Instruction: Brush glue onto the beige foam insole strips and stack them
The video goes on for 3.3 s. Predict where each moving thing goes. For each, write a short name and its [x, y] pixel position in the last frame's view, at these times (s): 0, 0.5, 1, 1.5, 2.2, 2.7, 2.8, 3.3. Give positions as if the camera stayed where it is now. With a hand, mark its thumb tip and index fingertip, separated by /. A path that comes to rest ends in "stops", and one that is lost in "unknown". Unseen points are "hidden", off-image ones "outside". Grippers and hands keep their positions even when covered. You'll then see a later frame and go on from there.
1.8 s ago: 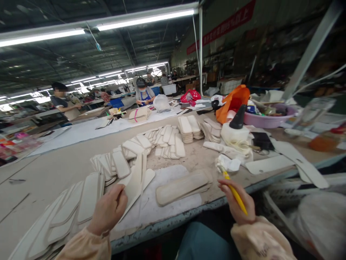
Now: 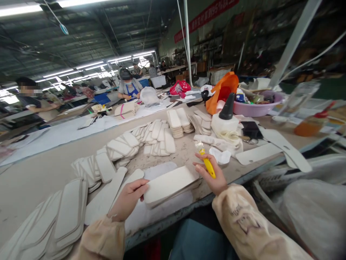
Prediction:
yellow glue brush: [207, 162] [207, 160] [198, 165] [196, 166] [187, 174] [191, 179] [193, 175] [203, 170]
left hand: [149, 186]/[152, 185] [148, 186]/[148, 183] [150, 193]/[149, 190] [150, 194]/[149, 192] [150, 193]/[151, 191] [151, 195]/[151, 193] [152, 196]/[151, 194] [152, 194]/[147, 197]
right hand: [197, 168]/[202, 159] [196, 165]/[207, 158] [191, 171]/[194, 168] [193, 172]/[191, 168] [183, 180]/[183, 179] [186, 185]/[187, 182] [190, 181]/[191, 178] [197, 173]/[198, 170]

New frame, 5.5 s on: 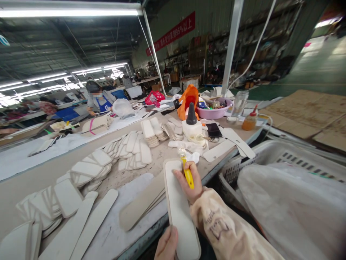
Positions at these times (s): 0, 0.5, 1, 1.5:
white foam insole strip: [180, 208] [181, 202] [182, 202] [178, 218]
beige foam insole strip: [180, 208] [181, 202] [182, 202] [178, 218]
right hand: [176, 170]/[185, 170] [178, 170]/[187, 168] [181, 167]/[190, 168] [172, 177]/[182, 174]

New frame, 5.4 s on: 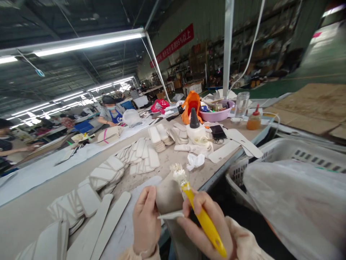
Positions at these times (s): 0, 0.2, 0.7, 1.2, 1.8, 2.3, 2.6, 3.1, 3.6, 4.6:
yellow glue brush: [200, 213] [201, 200] [203, 196] [201, 197] [203, 200] [200, 199] [186, 210] [200, 227] outside [221, 232]
white foam insole strip: [177, 230] [180, 231] [183, 228] [183, 229] [184, 230] [184, 230] [169, 225] [182, 257] outside [176, 253]
beige foam insole strip: [172, 204] [178, 221] [182, 224] [182, 226] [183, 228] [184, 229] [169, 225] [182, 257] outside [176, 253]
left hand: [155, 188]/[158, 196] [162, 195]/[165, 199] [165, 193]/[168, 201] [177, 200]/[171, 194] [176, 197]/[173, 196] [177, 197]/[175, 200] [149, 189]/[150, 190] [155, 255]/[157, 254] outside outside
right hand: [185, 220]/[201, 220] [186, 205]/[198, 201] [187, 197]/[199, 195] [185, 198]/[198, 196] [187, 200]/[200, 199] [186, 200]/[197, 199] [174, 223]/[184, 209] [190, 235]/[192, 238] outside [206, 230]/[220, 229]

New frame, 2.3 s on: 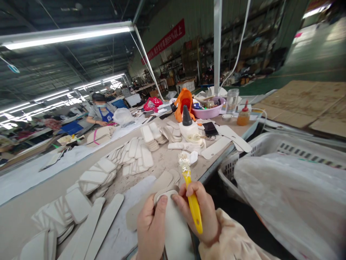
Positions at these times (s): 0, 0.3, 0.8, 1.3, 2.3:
yellow glue brush: [191, 196] [178, 209] [192, 224] outside [213, 226]
white foam insole strip: [175, 230] [161, 225] [176, 255] outside [170, 251]
beige foam insole strip: [175, 228] [161, 225] [176, 255] outside [170, 251]
left hand: [167, 196]/[166, 200] [140, 190]/[142, 191] [149, 256]/[151, 254] outside outside
right hand: [178, 199]/[188, 197] [166, 223]/[175, 208] [183, 232]/[184, 235] outside [199, 226]/[211, 223]

